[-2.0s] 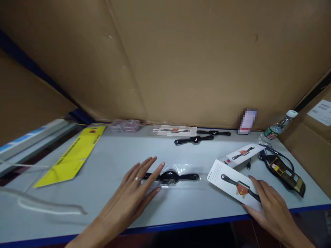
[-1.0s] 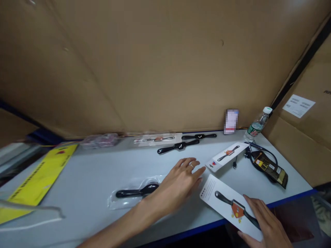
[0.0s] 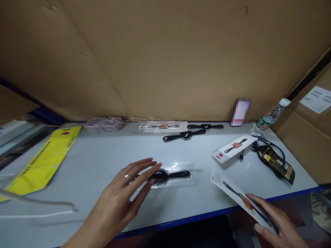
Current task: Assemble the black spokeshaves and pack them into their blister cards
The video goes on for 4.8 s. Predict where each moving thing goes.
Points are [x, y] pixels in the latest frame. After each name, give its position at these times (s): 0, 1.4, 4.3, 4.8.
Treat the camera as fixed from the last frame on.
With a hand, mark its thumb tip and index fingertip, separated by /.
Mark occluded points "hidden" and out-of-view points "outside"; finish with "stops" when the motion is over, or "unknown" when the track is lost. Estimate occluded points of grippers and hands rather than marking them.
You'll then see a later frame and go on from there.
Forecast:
white and yellow backing card: [245, 202] [237, 192] hidden hidden
left hand: [151, 180]/[163, 165] [143, 196]/[156, 184] [215, 141]/[216, 142] [215, 141]/[216, 142]
right hand: [257, 217]/[248, 196] [243, 180]/[222, 188] unknown

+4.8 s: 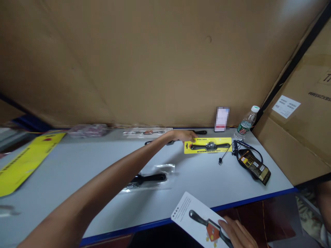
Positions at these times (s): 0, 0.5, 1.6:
white and yellow backing card: hidden [212, 221] [215, 189]
packaged spokeshave on blister card: [208, 145] [208, 146] [216, 154]
left hand: [195, 145]/[197, 146] [194, 145]/[196, 146] [193, 159]/[194, 160]

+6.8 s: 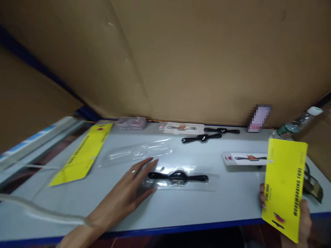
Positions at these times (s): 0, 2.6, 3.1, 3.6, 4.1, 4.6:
white and yellow backing card: [283, 187] [259, 193] stops
black smartphone: hidden [295, 175] [290, 168] [261, 193] [220, 157] [211, 155]
black and gold packet: [312, 186] [322, 175] stops
right hand: [291, 203]/[274, 177] outside [296, 183]/[302, 174] [255, 204]/[277, 181] [249, 187]/[246, 178] [225, 198]/[217, 193]

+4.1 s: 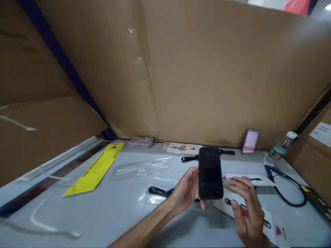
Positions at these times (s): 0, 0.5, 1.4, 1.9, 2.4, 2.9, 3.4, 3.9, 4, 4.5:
black smartphone: [210, 173] [203, 171] [203, 172] [203, 173] [204, 174] [206, 177] [204, 175] [205, 177] stops
left hand: [201, 165]/[211, 171] [194, 166]/[208, 165] [193, 166]/[209, 171] [192, 166]/[209, 167] [192, 168]/[210, 167] [195, 171]/[212, 169] [193, 170]/[211, 169] [197, 172]/[211, 170] [197, 172]/[211, 171] [197, 173]/[212, 173]
right hand: [234, 200]/[230, 190] [214, 213]/[206, 206] [213, 212]/[206, 200] [216, 208]/[213, 194] [210, 213]/[206, 200] [211, 213]/[211, 197] [218, 214]/[217, 202] [215, 206]/[215, 194] [210, 212]/[208, 202] [215, 210]/[211, 203]

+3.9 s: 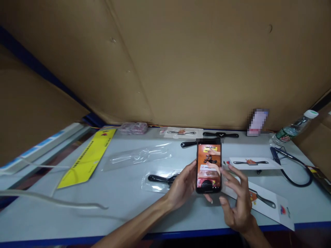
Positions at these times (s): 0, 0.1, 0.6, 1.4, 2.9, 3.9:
black smartphone: [209, 166] [209, 166] [210, 167] [206, 167] [263, 176] [303, 177]
left hand: [198, 161]/[214, 158] [199, 161]/[215, 159] [199, 162]/[216, 161] [198, 162]/[210, 155] [219, 206]/[226, 187] [181, 210]/[193, 199]
right hand: [221, 196]/[221, 185] [216, 203]/[213, 194] [220, 199]/[217, 194] [225, 192]/[230, 170] [259, 197]/[273, 182] [305, 187]/[308, 177]

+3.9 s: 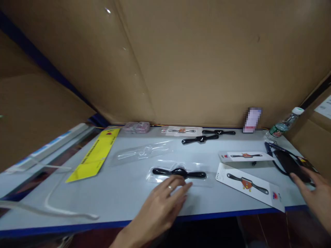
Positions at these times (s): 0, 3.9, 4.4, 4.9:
black smartphone: [291, 165] [285, 163] [283, 163] [273, 174]
right hand: [292, 173]/[295, 166] [293, 174]/[303, 168] [283, 172]/[291, 160] [277, 191]/[283, 167]

